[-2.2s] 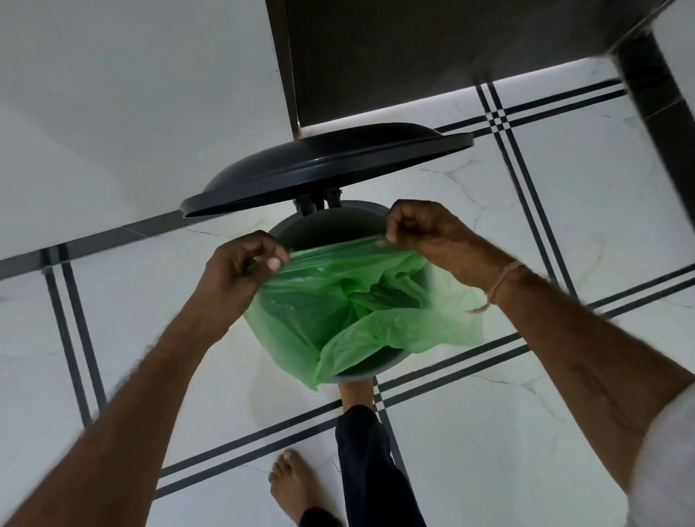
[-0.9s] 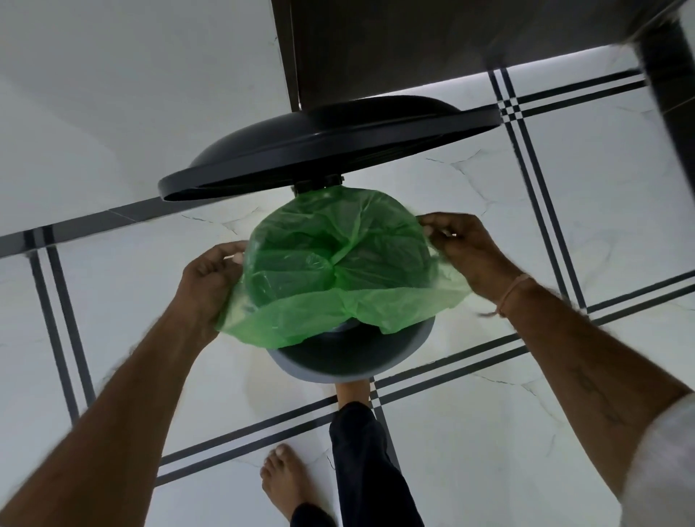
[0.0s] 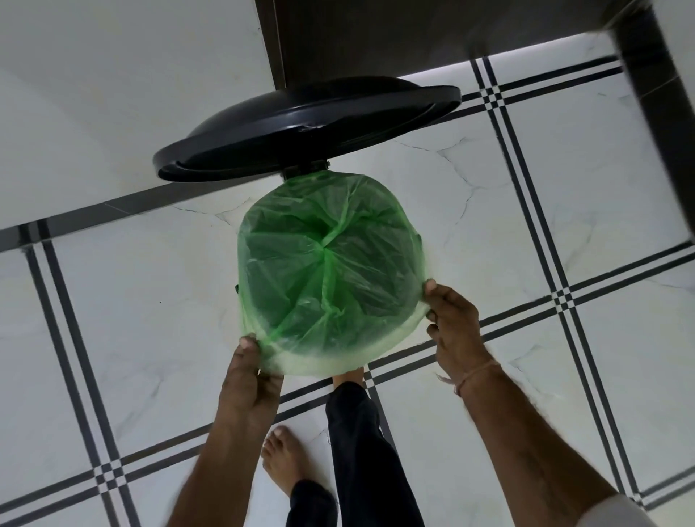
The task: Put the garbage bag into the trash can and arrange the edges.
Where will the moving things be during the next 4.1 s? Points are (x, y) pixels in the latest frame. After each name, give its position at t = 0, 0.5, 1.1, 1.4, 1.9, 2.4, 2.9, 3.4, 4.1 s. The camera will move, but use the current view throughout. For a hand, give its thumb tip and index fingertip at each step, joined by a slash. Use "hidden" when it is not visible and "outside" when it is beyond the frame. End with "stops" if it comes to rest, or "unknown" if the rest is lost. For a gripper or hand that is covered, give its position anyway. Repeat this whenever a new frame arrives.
left hand: (251, 333)/(262, 330) (256, 330)/(257, 319) (248, 308)/(268, 304) (256, 319)/(271, 312) (246, 292)/(270, 293) (267, 329)/(279, 325) (271, 334)/(283, 327) (254, 324)/(285, 318) (249, 312)/(277, 306)
right hand: (424, 286)/(425, 294) (423, 281)/(416, 278) (424, 269)/(412, 274) (419, 268)/(401, 271) (424, 260)/(397, 265) (421, 287)/(399, 290) (424, 286)/(407, 284) (428, 281)/(403, 285) (308, 263)/(319, 235)

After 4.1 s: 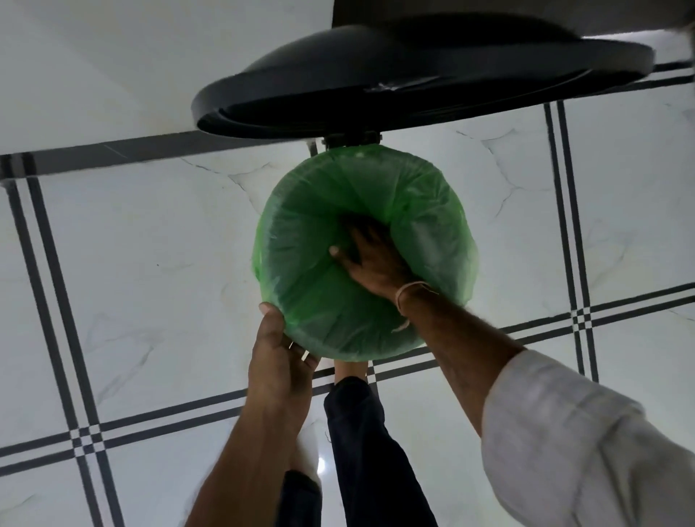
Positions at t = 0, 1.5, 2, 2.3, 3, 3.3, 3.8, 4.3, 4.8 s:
left hand: (269, 300)/(299, 295) (259, 224)/(259, 233) (233, 225)/(262, 207) (245, 221)/(277, 209) (268, 301)/(273, 299) (271, 309)/(287, 304) (309, 336)/(304, 311) (303, 336)/(304, 329) (301, 336)/(301, 315)
right hand: (334, 249)/(347, 218) (443, 190)/(436, 174) (466, 183)/(446, 156) (472, 215)/(441, 193) (479, 264)/(466, 266) (472, 269)/(469, 276) (467, 286)/(456, 275) (464, 278)/(448, 274) (451, 280)/(447, 276)

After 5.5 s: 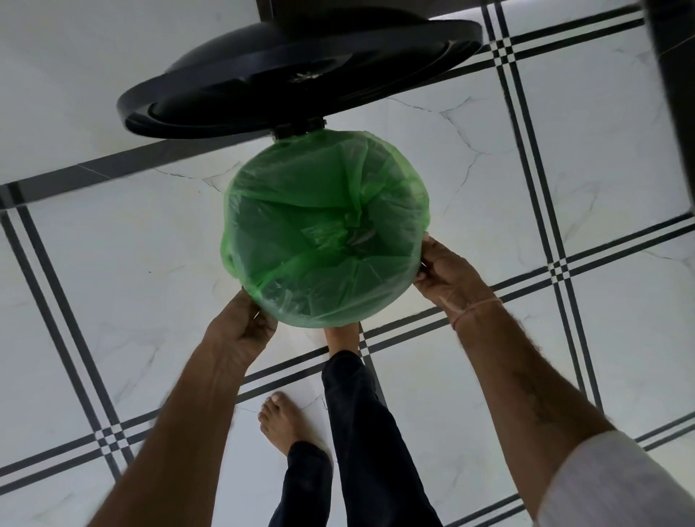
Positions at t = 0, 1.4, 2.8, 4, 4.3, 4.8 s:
left hand: (266, 286)/(268, 288) (239, 256)/(249, 267) (227, 191)/(255, 200) (239, 151)/(261, 183) (215, 137)/(255, 174) (226, 209)/(241, 226)
right hand: (413, 241)/(410, 239) (416, 223)/(405, 224) (386, 142)/(376, 174) (388, 129)/(392, 168) (386, 126)/(384, 169) (420, 172)/(416, 199)

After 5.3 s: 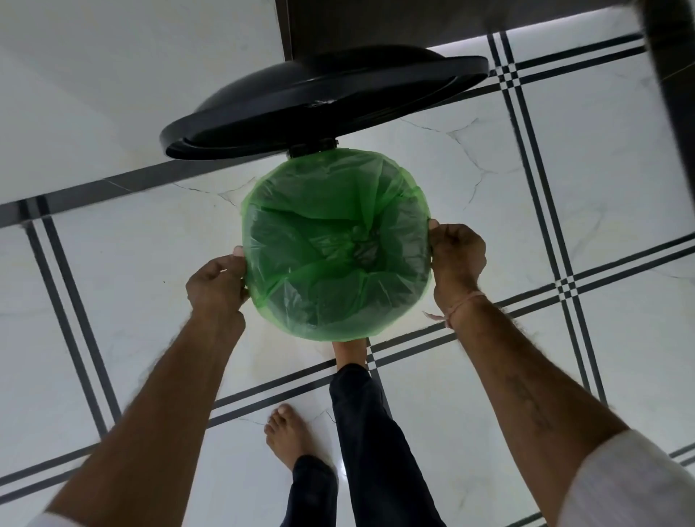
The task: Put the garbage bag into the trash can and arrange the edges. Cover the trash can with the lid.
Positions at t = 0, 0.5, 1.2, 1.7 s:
green plastic garbage bag: (337, 244) (336, 245) (336, 246) (347, 273)
left hand: (243, 253)/(248, 263) (258, 275)/(262, 276) (252, 281)/(270, 285) (163, 90)/(176, 125)
right hand: (430, 221)/(429, 236) (427, 237)/(418, 238) (444, 248)/(420, 257) (462, 40)/(447, 38)

